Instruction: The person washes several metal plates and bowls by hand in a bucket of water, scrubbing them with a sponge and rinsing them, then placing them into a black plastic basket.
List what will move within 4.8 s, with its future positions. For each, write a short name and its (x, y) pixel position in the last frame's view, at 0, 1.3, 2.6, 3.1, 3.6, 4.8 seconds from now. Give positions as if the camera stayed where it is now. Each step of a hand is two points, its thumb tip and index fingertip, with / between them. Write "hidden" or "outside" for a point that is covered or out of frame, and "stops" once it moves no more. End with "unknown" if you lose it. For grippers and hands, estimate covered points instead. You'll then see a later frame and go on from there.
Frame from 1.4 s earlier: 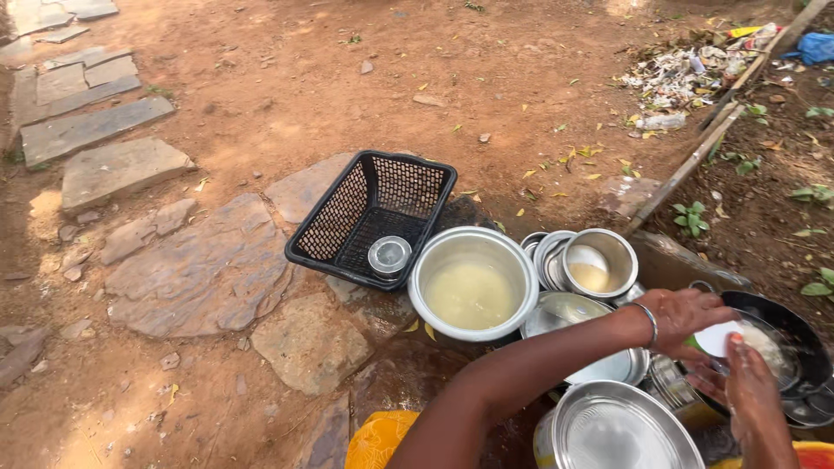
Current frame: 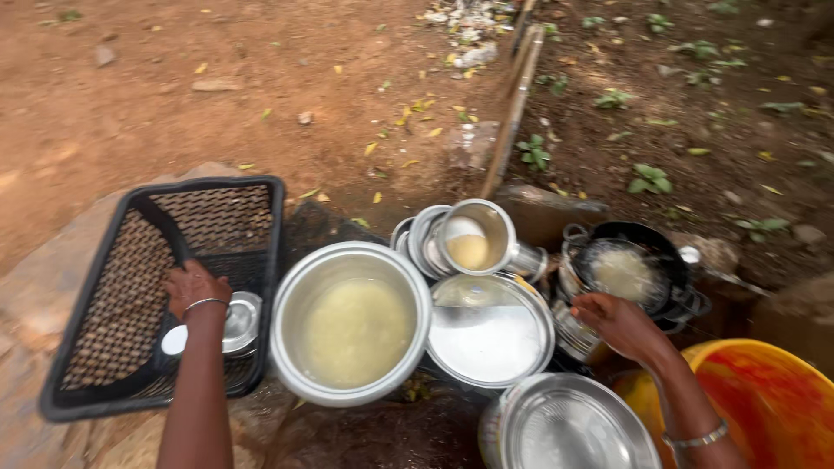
small steel cup: hidden (733, 406) (753, 390) (765, 394) outside (767, 383)
left hand: (226, 280)/(189, 269) (734, 381)/(737, 395) (735, 354)/(746, 364) (759, 365)/(765, 370) outside (769, 359)/(754, 372)
right hand: (575, 311)/(577, 305) (751, 426)/(740, 419) (772, 422)/(755, 404) (752, 405)/(734, 387) outside/(805, 372) (778, 404)/(805, 391)

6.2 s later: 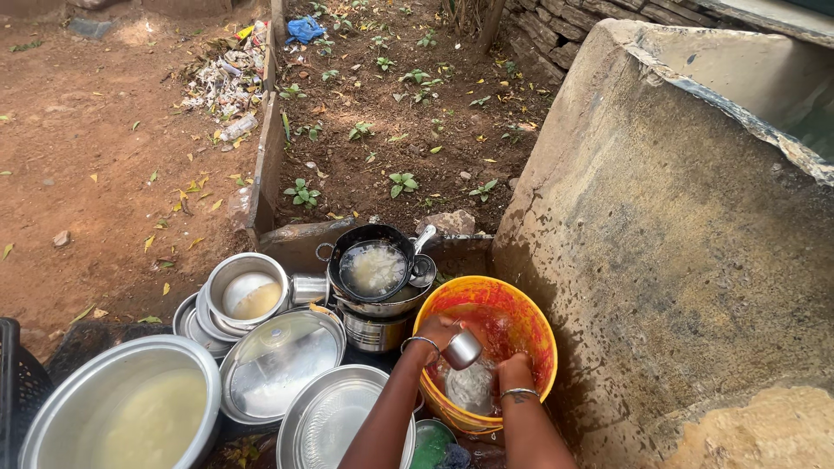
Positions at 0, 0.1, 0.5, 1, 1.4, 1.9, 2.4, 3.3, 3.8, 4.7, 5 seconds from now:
small steel cup: (460, 349) (458, 354) (475, 330) (475, 315) (337, 292) outside outside outside stops
left hand: (466, 324)/(464, 332) (465, 337)/(454, 342) (478, 317)/(470, 313) (487, 339)/(463, 290) (347, 318)/(318, 267) outside outside outside (288, 383)/(289, 342) (417, 382)/(421, 367) (424, 388)/(428, 372)
right hand: (502, 327)/(492, 330) (500, 316)/(493, 321) (476, 259)/(468, 279) (477, 291)/(467, 298) (393, 293)/(392, 299) (315, 374)/(339, 357) (316, 355)/(341, 340) (334, 384)/(341, 349) (447, 303)/(440, 303) (477, 344)/(471, 348) (472, 341)/(467, 346)

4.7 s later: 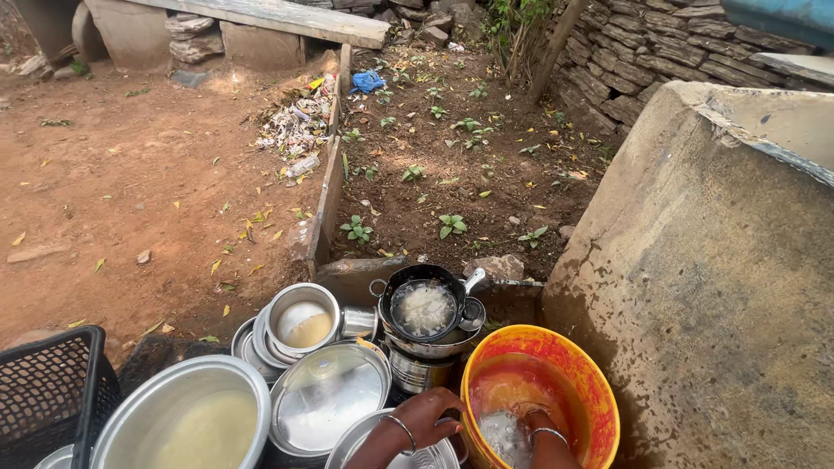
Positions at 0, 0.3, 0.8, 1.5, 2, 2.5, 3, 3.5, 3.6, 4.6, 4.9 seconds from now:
small round steel lid: (503, 436) (498, 429) (499, 395) (501, 344) (504, 346) (508, 348) (507, 338) (523, 355) (537, 351) (503, 309) (501, 316)
left hand: (457, 430)/(463, 414) (465, 437)/(469, 420) (475, 445)/(475, 431) (519, 376)/(517, 341) (532, 382)/(549, 358) (523, 379)/(534, 357) (520, 372)/(521, 345) (514, 384)/(521, 378) (535, 379)/(549, 364) (495, 300)/(507, 302) (512, 304)/(500, 335)
right hand: (519, 393)/(512, 397) (514, 390)/(507, 395) (521, 372)/(515, 376) (526, 330)/(519, 326) (533, 335)/(525, 316) (539, 338)/(533, 315) (542, 336)/(537, 314) (542, 340)/(531, 323) (544, 339)/(533, 322) (512, 305)/(529, 292) (522, 308)/(518, 303)

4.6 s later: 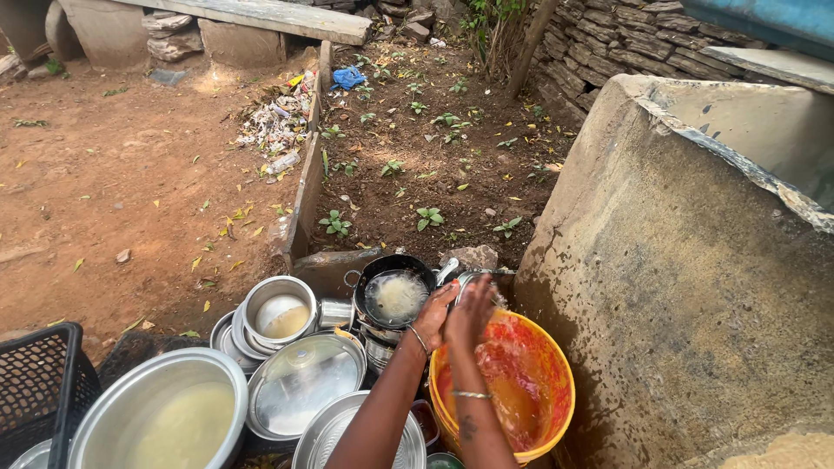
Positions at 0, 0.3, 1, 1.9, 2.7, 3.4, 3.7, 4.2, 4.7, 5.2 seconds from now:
small round steel lid: (464, 292) (462, 298) (459, 313) (451, 339) (477, 333) (167, 332) outside outside outside outside
deep steel plate with patterned base: (354, 443) (354, 443) (354, 443) (354, 443) (354, 443) (354, 443) (354, 443) (354, 443) (354, 443) (366, 416)
left hand: (457, 283)/(468, 286) (473, 288)/(463, 317) (452, 302)/(446, 317) (439, 302)/(435, 324) (485, 298)/(467, 310) (222, 357)/(170, 292) (19, 431)/outside (28, 454)/outside (37, 457)/outside (271, 318)/(224, 299)
right hand: (472, 288)/(489, 277) (481, 291)/(480, 286) (471, 287)/(464, 310) (523, 343)/(506, 338) (504, 324)/(501, 317) (352, 321)/(352, 314) (385, 312)/(381, 307) (388, 317)/(387, 311) (379, 379)/(392, 367) (396, 367)/(398, 357)

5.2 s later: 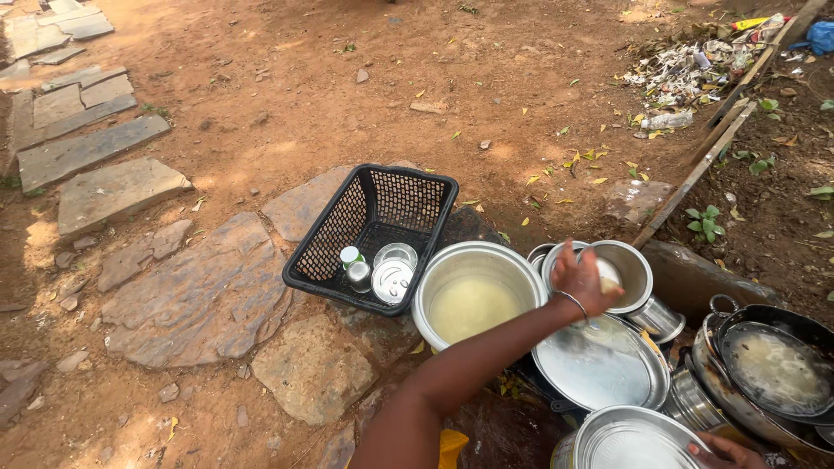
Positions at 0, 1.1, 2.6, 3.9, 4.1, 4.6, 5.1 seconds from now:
deep steel plate with patterned base: (641, 449) outside outside outside outside (796, 436) outside
left hand: (622, 294)/(587, 248) outside outside outside outside (716, 357)/(721, 342) (789, 427)/(822, 405)
right hand: (695, 429)/(696, 417) outside outside outside outside outside (769, 466)/(790, 432)

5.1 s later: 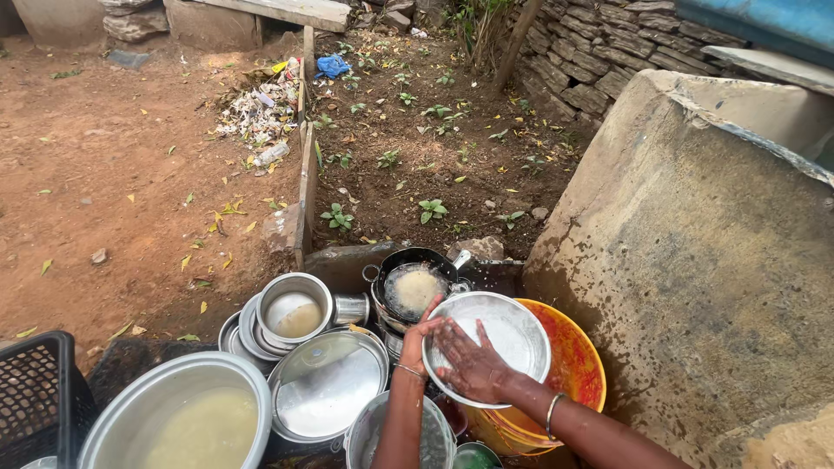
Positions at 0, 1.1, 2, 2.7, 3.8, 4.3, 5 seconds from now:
deep steel plate with patterned base: (487, 349) (507, 345) (521, 336) (487, 295) outside outside outside
left hand: (439, 324)/(443, 298) (460, 319)/(465, 300) (469, 320)/(469, 302) (443, 305)/(456, 307) outside outside (245, 329)/(239, 327)
right hand: (443, 357)/(442, 325) (455, 352)/(458, 316) (465, 312)/(486, 276) (520, 284)/(506, 270) (436, 327)/(433, 317) (449, 425)/(450, 433) outside

